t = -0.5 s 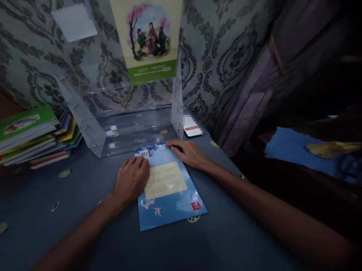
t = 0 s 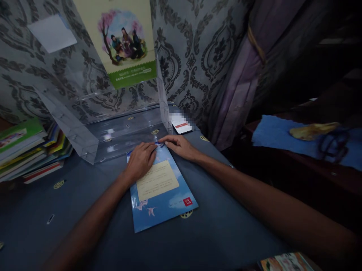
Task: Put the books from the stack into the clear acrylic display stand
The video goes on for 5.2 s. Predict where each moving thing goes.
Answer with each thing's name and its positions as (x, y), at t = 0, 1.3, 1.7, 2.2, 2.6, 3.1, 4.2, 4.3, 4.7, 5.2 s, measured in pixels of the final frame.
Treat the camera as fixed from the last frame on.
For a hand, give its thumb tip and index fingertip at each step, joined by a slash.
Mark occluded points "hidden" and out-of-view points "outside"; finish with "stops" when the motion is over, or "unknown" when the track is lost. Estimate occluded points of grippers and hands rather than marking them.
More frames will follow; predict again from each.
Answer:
left hand: (156, 151)/(158, 147) (169, 171)/(173, 161) (172, 173)/(173, 161) (172, 177)/(174, 168) (182, 195)/(183, 181) (186, 216)/(191, 196) (183, 238)/(192, 212) (183, 240)/(190, 214) (175, 260)/(176, 220) (142, 257)/(145, 233)
right hand: (165, 142)/(157, 142) (167, 144)/(160, 144) (169, 147)/(160, 147) (178, 159)/(167, 157) (177, 162)/(168, 160) (177, 163)/(168, 162) (192, 206)/(177, 186) (192, 206)/(177, 187) (191, 207)/(178, 195) (192, 203)/(179, 195)

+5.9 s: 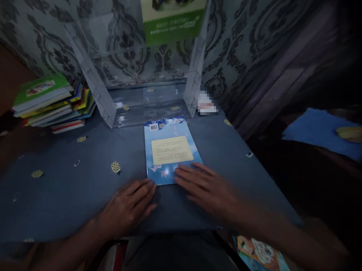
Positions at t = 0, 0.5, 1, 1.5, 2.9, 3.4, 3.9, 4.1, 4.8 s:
blue fairy-tale book: (171, 148) (171, 148) (171, 148) (171, 148) (172, 154) (175, 177) (175, 181) (175, 181) (177, 184)
left hand: (154, 202)/(158, 190) (153, 198)/(159, 189) (179, 198)/(182, 181) (187, 137)/(189, 128) (162, 137)/(167, 128) (164, 156)/(172, 144) (164, 158)/(172, 146) (165, 159)/(172, 147) (159, 152)/(172, 155)
right hand: (187, 193)/(173, 181) (186, 211)/(177, 181) (203, 202)/(194, 176) (204, 203)/(199, 176) (181, 135)/(175, 126) (190, 168)/(178, 154) (212, 230)/(189, 195) (207, 225)/(189, 200) (229, 205)/(201, 187)

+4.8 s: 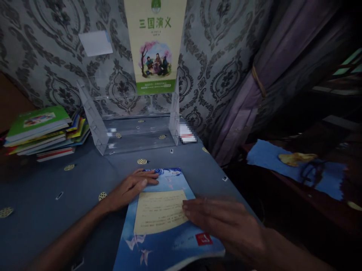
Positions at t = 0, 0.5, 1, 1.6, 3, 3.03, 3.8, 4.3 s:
blue fairy-tale book: (162, 211) (164, 158) (157, 152) (162, 173) (163, 176) stops
left hand: (148, 180)/(159, 182) (145, 176)/(147, 170) (143, 164)/(144, 164) (149, 174)/(142, 176) (143, 161)/(145, 155) (143, 161)/(145, 155) (143, 161)/(145, 158) (154, 158)/(160, 154)
right hand: (205, 228)/(181, 212) (191, 143)/(188, 151) (175, 161)/(175, 155) (172, 172)/(173, 173) (147, 161)/(140, 152) (146, 161)/(139, 152) (168, 153)/(164, 150) (175, 148)/(168, 142)

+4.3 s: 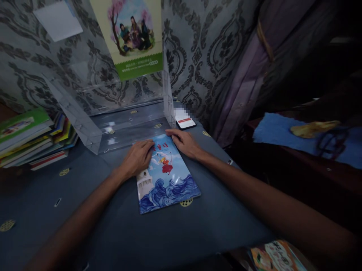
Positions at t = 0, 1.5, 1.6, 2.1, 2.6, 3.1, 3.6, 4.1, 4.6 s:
left hand: (150, 151)/(157, 145) (170, 147)/(172, 142) (170, 147)/(172, 142) (174, 160)/(178, 153) (175, 164)/(178, 155) (185, 176)/(185, 168) (191, 198)/(197, 189) (191, 205)/(197, 195) (183, 217)/(190, 202)
right hand: (172, 137)/(164, 132) (175, 131)/(167, 127) (174, 132)/(166, 127) (173, 135)/(165, 130) (171, 136)/(164, 133) (173, 137)/(167, 136) (177, 148)/(171, 146) (186, 168)/(179, 164) (191, 193)/(175, 181)

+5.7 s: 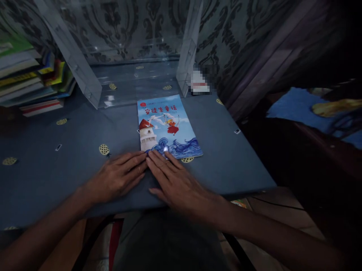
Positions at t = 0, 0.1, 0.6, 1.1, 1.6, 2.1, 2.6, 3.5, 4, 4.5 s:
left hand: (142, 172)/(150, 164) (142, 171)/(152, 162) (143, 164)/(154, 158) (155, 125)/(155, 112) (153, 124)/(152, 112) (154, 125)/(152, 112) (152, 124)/(152, 112) (192, 157)/(198, 140) (193, 160)/(193, 146) (189, 169)/(189, 154)
right hand: (148, 189)/(140, 162) (159, 186)/(152, 157) (197, 169)/(187, 151) (172, 118)/(170, 108) (168, 112)/(167, 103) (169, 109)/(168, 101) (171, 112)/(170, 103) (182, 106)/(174, 102) stops

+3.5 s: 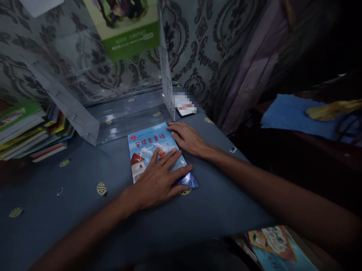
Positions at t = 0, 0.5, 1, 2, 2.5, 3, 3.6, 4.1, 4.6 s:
blue fairy-tale book: (158, 157) (156, 161) (152, 165) (139, 186) (142, 186) (142, 186) (141, 186) (139, 188) (141, 168)
left hand: (188, 188)/(192, 167) (189, 193)/(188, 174) (186, 204)/(185, 185) (173, 167)/(166, 165) (170, 164)/(164, 169) (168, 164)/(164, 169) (166, 179)/(168, 168) (129, 236)/(143, 195) (162, 205)/(155, 175)
right hand: (171, 133)/(164, 129) (173, 133)/(164, 130) (173, 133)/(165, 131) (174, 138)/(167, 139) (179, 132)/(171, 133) (182, 128)/(173, 128) (174, 147)/(165, 147) (169, 152)/(166, 155) (158, 136)/(155, 134)

